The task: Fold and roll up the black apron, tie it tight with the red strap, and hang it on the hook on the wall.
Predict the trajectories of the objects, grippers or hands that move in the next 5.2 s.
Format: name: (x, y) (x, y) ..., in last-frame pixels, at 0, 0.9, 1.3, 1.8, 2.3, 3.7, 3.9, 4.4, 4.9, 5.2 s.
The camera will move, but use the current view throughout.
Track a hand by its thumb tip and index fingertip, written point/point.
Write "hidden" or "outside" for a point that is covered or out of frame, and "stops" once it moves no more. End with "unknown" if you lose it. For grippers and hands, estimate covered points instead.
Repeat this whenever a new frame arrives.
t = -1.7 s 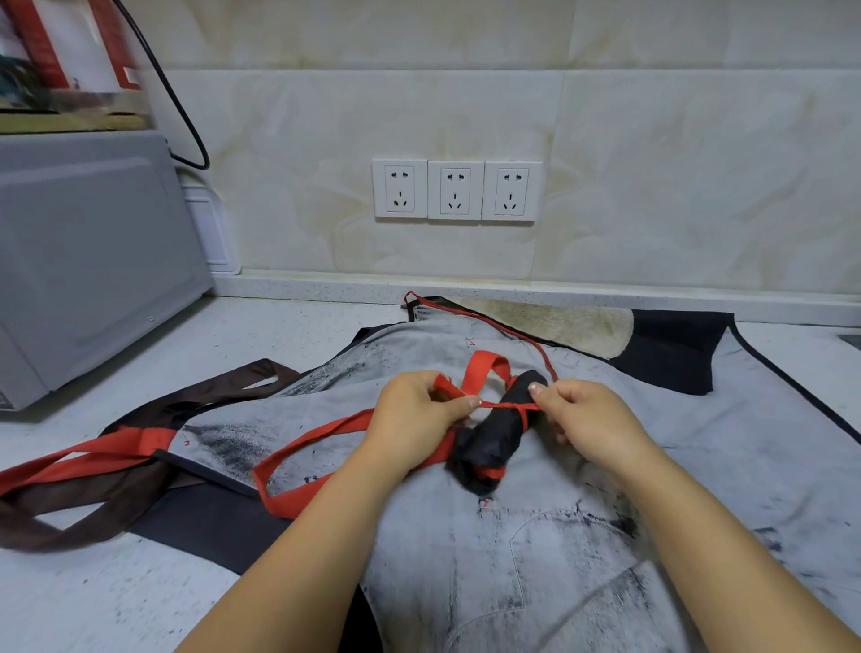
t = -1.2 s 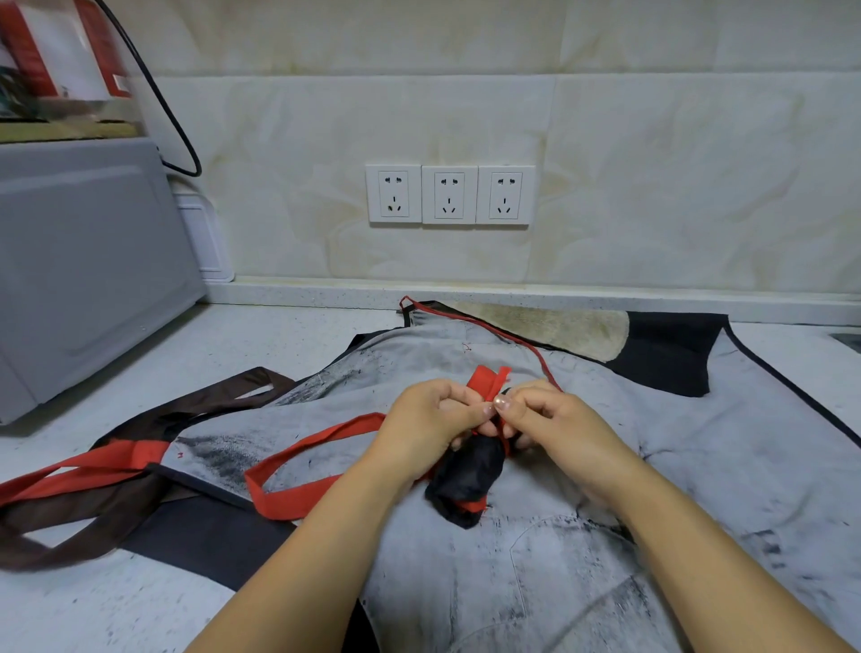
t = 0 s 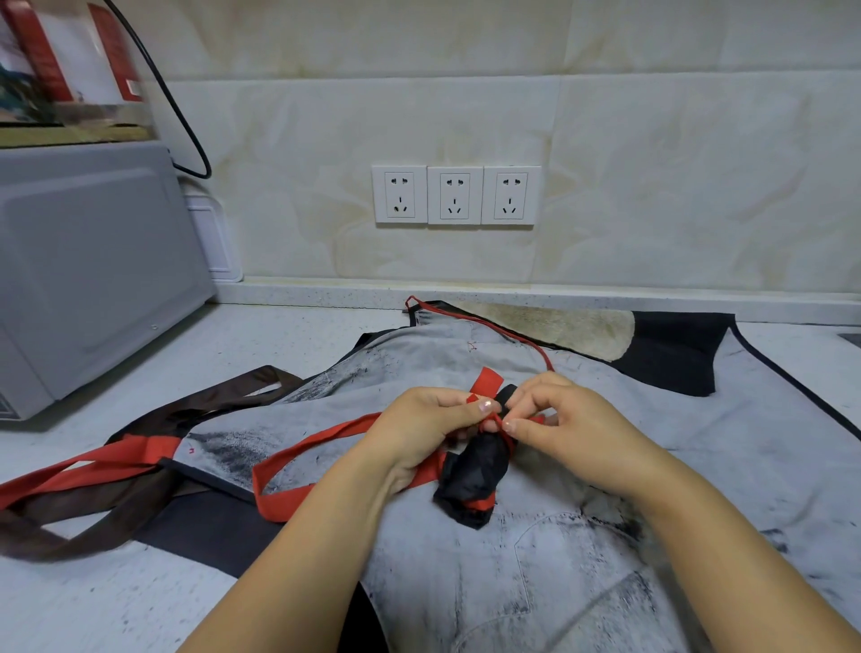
rolled black apron with red straps: (476, 466) (486, 433) (486, 437) (475, 441) (462, 446) (489, 458) (422, 450) (370, 297) outside outside
left hand: (496, 412)/(505, 417) (478, 407)/(487, 393) (483, 412)/(480, 410) (481, 413)/(475, 414) (469, 413)/(463, 418) (386, 206)/(417, 227) (403, 164)/(415, 183) (320, 33)/(326, 74) outside outside
right hand: (501, 424)/(504, 432) (507, 412)/(497, 424) (494, 407)/(476, 404) (494, 417)/(497, 424) (469, 416)/(461, 414) (559, 186)/(527, 199) (547, 139)/(493, 152) (379, 3)/(341, 33) outside outside

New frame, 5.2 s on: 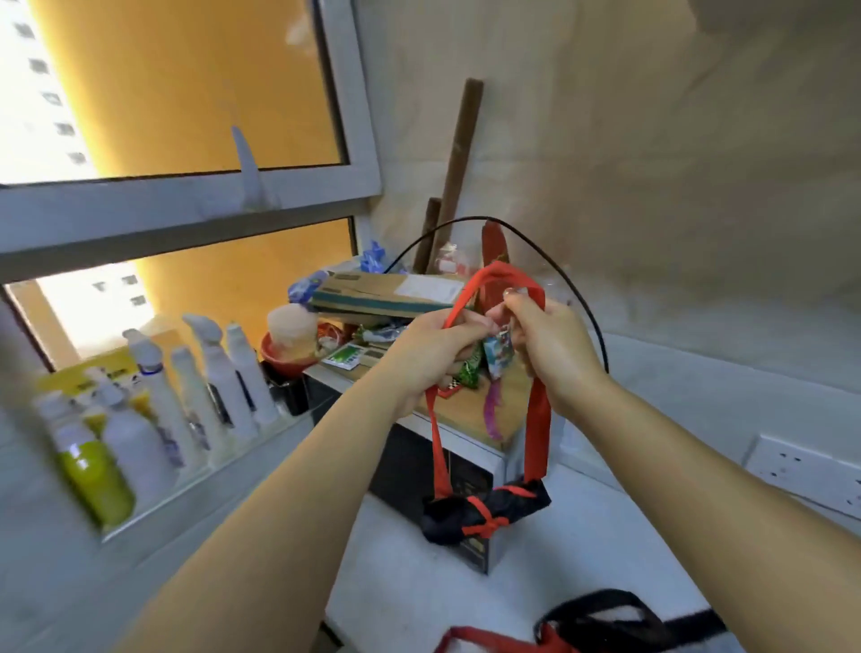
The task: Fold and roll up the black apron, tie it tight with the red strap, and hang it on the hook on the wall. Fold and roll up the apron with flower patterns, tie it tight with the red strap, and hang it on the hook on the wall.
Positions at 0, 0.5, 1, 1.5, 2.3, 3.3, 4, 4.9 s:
rolled black apron with red straps: (486, 512) (287, 524) outside outside hidden hidden hidden hidden
left hand: (488, 323)/(495, 335) (233, 314)/(247, 329) outside unknown
right hand: (510, 296)/(487, 316) (258, 283)/(241, 308) outside outside unknown

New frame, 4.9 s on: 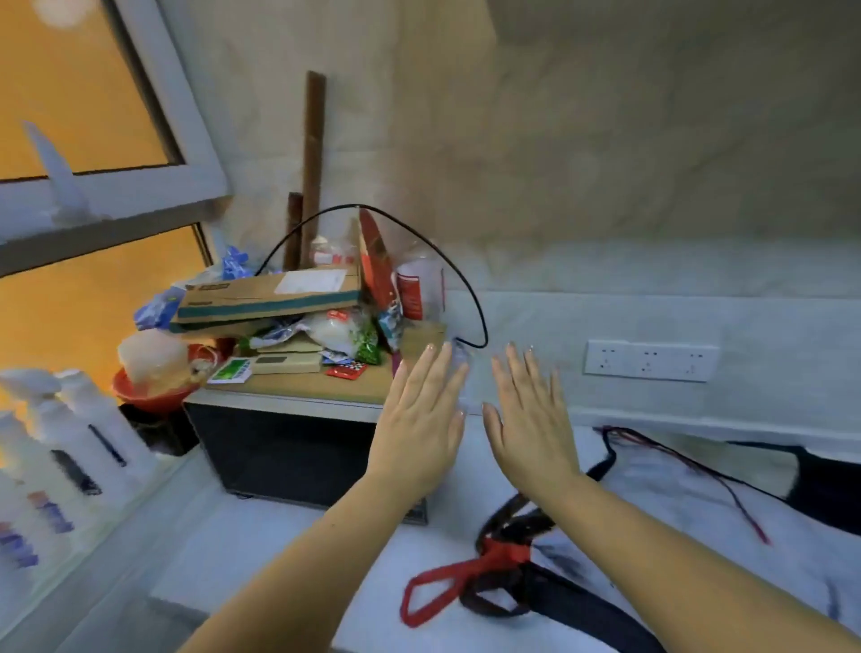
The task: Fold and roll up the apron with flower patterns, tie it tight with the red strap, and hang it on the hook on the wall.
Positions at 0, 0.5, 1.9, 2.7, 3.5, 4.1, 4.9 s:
flower-patterned apron with grey lining and red straps: (727, 539) (727, 539) (827, 597) (823, 594) (805, 584) (768, 577) (747, 584)
left hand: (469, 412)/(467, 367) (645, 458)/(638, 429) (791, 526)/(770, 505) (800, 550)/(762, 502) (703, 520)/(715, 538) (666, 484)/(673, 487) (589, 474)/(578, 466)
right hand: (499, 407)/(509, 362) (688, 455)/(699, 435) outside/(859, 519) outside (780, 504)/(777, 484) (777, 508)/(753, 483) (747, 530)/(737, 509)

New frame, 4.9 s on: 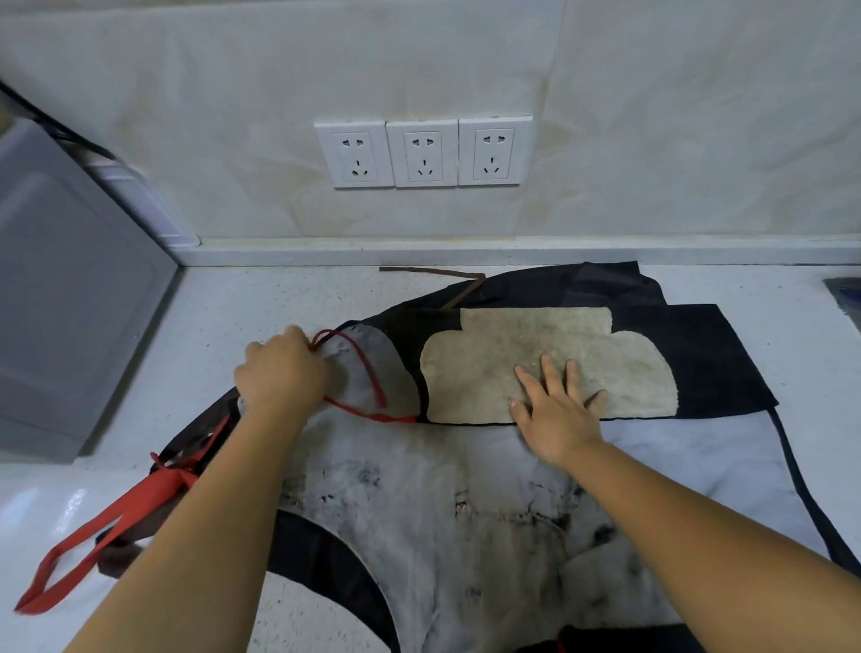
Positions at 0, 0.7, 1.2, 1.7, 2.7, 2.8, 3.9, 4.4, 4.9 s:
flower-patterned apron with grey lining and red straps: (484, 471) (483, 462) (512, 516) (492, 561) (501, 427) (505, 423) (498, 429) (499, 442) (494, 437)
left hand: (303, 359)/(297, 345) (432, 368)/(418, 334) (484, 523)/(499, 519) (478, 638)/(462, 573) (450, 390)/(442, 402) (461, 396)/(447, 372) (324, 359)/(372, 365) (373, 362)/(304, 341) (281, 366)/(282, 348)
right hand: (515, 394)/(518, 362) (514, 399)/(519, 364) (541, 482)/(527, 486) (490, 558)/(531, 578) (583, 412)/(572, 398) (577, 408)/(563, 392) (584, 404)/(565, 397) (584, 411)/(566, 401) (588, 415)/(568, 402)

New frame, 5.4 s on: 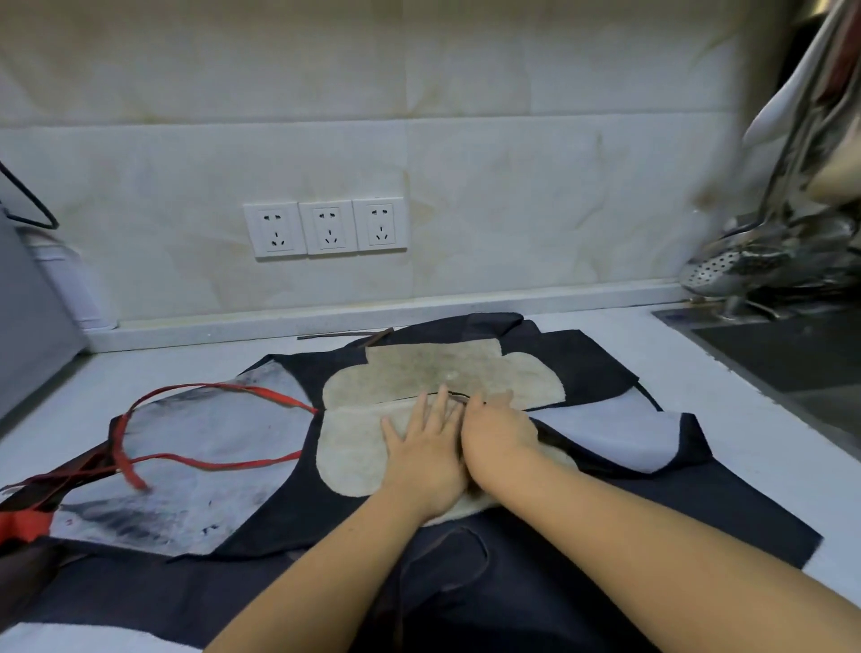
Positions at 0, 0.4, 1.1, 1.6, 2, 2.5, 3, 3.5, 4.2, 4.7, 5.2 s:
flower-patterned apron with grey lining and red straps: (397, 424) (396, 426) (415, 426) (417, 427) (416, 424) (426, 424) (407, 429) (413, 458) (402, 450) (426, 446) (423, 441)
left hand: (472, 444)/(464, 398) (471, 435)/(453, 401) (524, 439)/(511, 405) (534, 439)/(522, 405) (532, 443)/(517, 408) (420, 538)/(460, 454) (358, 488)/(401, 473) (331, 462)/(329, 448) (476, 477)/(481, 444) (579, 485)/(578, 446) (412, 477)/(423, 467)
right hand: (484, 418)/(486, 387) (526, 405)/(531, 364) (628, 393)/(645, 387) (640, 388)/(660, 399) (571, 389)/(580, 363) (517, 522)/(462, 443) (523, 465)/(500, 476) (512, 451)/(509, 445) (498, 438)/(503, 415) (614, 437)/(637, 410) (425, 445)/(411, 433)

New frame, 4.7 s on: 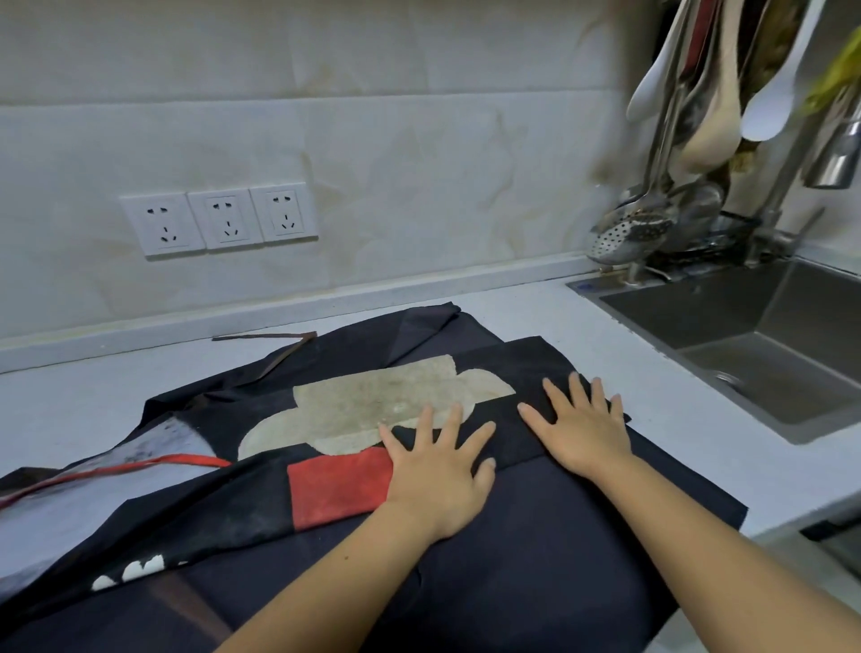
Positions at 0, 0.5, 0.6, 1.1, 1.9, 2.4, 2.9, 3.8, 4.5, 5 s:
flower-patterned apron with grey lining and red straps: (343, 438) (333, 432) (331, 441) (298, 471) (311, 455) (329, 457) (316, 479) (359, 471) (329, 480) (326, 481)
left hand: (490, 455)/(490, 417) (322, 470)/(331, 459) (285, 490)/(280, 472) (139, 547)/(144, 516) (159, 528)/(173, 487) (314, 479)/(304, 439) (176, 469)/(168, 481) (233, 493)/(231, 455) outside/(19, 510) outside
right hand: (524, 405)/(547, 377) (336, 436)/(322, 426) (313, 467)/(306, 458) (178, 525)/(159, 498) (231, 447)/(199, 432) (318, 401)/(308, 388) (360, 470)/(338, 467) (260, 485)/(241, 461) (226, 503)/(213, 466) (228, 506)/(204, 473)

